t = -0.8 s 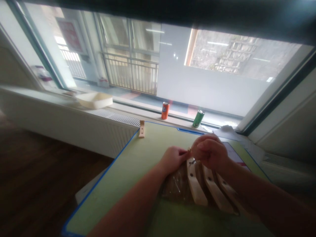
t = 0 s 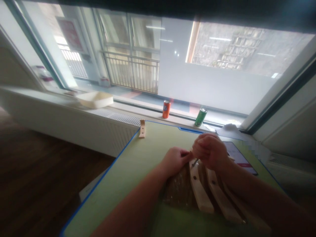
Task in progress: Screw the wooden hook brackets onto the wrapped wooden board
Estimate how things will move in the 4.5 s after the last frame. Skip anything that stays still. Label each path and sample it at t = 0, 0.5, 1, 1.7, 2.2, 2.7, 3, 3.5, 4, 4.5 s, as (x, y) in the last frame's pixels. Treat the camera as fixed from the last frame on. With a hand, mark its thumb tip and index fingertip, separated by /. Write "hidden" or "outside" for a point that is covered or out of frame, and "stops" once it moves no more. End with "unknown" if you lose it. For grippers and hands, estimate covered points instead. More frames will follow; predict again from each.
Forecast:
small black-handled screwdriver: (196, 161) (201, 153) (207, 154) (209, 156) (207, 153) (206, 155) (210, 161) (207, 159) (209, 157) (209, 152)
curved wooden hook bracket: (197, 184) (198, 184) (204, 190) stops
left hand: (196, 156)/(191, 164) (195, 156)/(193, 161) (184, 146)/(187, 144) (210, 157)/(210, 156) (209, 158)/(207, 154) (208, 159)/(209, 156) (209, 166)/(205, 159) (212, 166)/(209, 158) (210, 162)/(212, 162) (210, 163)/(208, 162)
right hand: (199, 143)/(212, 149) (197, 143)/(196, 151) (208, 146)/(197, 130) (214, 154)/(203, 149) (213, 153)/(204, 144) (213, 156)/(204, 149) (210, 156)/(212, 158) (216, 158)/(207, 155) (215, 162)/(204, 153) (210, 157)/(216, 156)

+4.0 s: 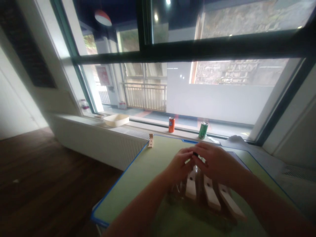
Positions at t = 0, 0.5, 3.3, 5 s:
left hand: (197, 160)/(201, 161) (197, 161)/(198, 161) (177, 151)/(178, 152) (181, 160)/(183, 158)
right hand: (197, 157)/(190, 152) (194, 154)/(202, 155) (225, 168)/(221, 171) (223, 172)/(217, 165)

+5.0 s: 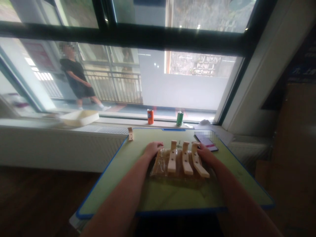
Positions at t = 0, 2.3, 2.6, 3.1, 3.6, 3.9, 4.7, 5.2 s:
curved wooden hook bracket: (172, 159) (169, 163) (168, 161) stops
left hand: (161, 148)/(163, 146) (168, 154)/(170, 151) (167, 153)/(167, 152) (165, 148)/(169, 144) (173, 147)/(173, 143) (173, 147)/(174, 143) (165, 146)/(167, 147) (156, 140)/(163, 130)
right hand: (193, 149)/(190, 145) (190, 148)/(189, 148) (193, 141)/(192, 141) (195, 137)/(194, 137) (192, 140)/(191, 141) (191, 141)/(190, 142) (194, 138)/(196, 139) (194, 137)/(195, 137)

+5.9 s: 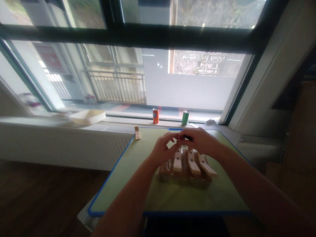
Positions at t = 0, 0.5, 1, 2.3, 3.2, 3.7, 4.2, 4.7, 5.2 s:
small black-handled screwdriver: (188, 138) (210, 117) (224, 129) (183, 148) (182, 139) (182, 141) (182, 142) (183, 148) (180, 146)
curved wooden hook bracket: (178, 159) (178, 159) (178, 158) (178, 163) (178, 161) (178, 162) (178, 163) (176, 164) (179, 166)
left hand: (179, 144)/(182, 136) (176, 146)/(178, 141) (179, 157)/(180, 154) (180, 160)/(179, 157) (184, 149)/(180, 147) (184, 147)/(181, 141) (184, 147)/(183, 150) (178, 164)/(184, 154) (175, 164)/(183, 153)
right hand: (180, 143)/(178, 140) (202, 121)/(199, 120) (215, 118)/(211, 120) (184, 132)/(196, 137) (183, 125)/(184, 133) (183, 135)/(178, 131) (179, 127)/(181, 132) (186, 128)/(195, 136) (181, 126)/(190, 134)

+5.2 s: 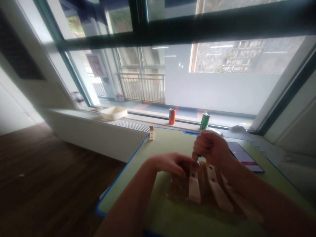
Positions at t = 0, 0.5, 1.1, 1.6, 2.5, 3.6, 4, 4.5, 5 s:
small black-handled screwdriver: (197, 157) (215, 157) (201, 153) (205, 151) (201, 155) (197, 157) (196, 155) (194, 159) (197, 158)
left hand: (190, 179)/(201, 165) (191, 183)/(200, 164) (197, 177)/(200, 165) (197, 177)/(201, 165) (197, 179)/(200, 165) (199, 180)/(206, 172) (202, 179)/(206, 172) (202, 179)/(202, 174) (202, 178)/(200, 173)
right hand: (201, 131)/(213, 142) (222, 127)/(236, 140) (207, 128)/(216, 140) (214, 123)/(222, 137) (208, 126)/(217, 139) (199, 129)/(209, 140) (196, 129)/(206, 141) (195, 130)/(206, 143) (198, 131)/(207, 142)

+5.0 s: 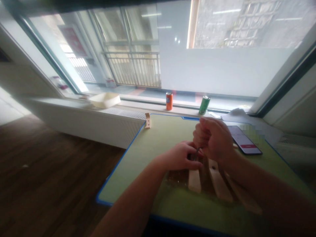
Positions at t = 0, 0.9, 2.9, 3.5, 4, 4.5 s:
small black-handled screwdriver: (198, 150) (200, 147) hidden (202, 155) (201, 157) (198, 157)
left hand: (202, 167)/(200, 162) (203, 166)/(205, 158) (196, 167)/(199, 163) (199, 168)/(200, 164) (197, 167)/(199, 164) (198, 167)/(198, 165)
right hand: (199, 119)/(210, 132) (202, 115)/(212, 130) (196, 159)/(195, 157) (207, 125)/(223, 139) (202, 132)/(221, 144) (196, 127)/(206, 139)

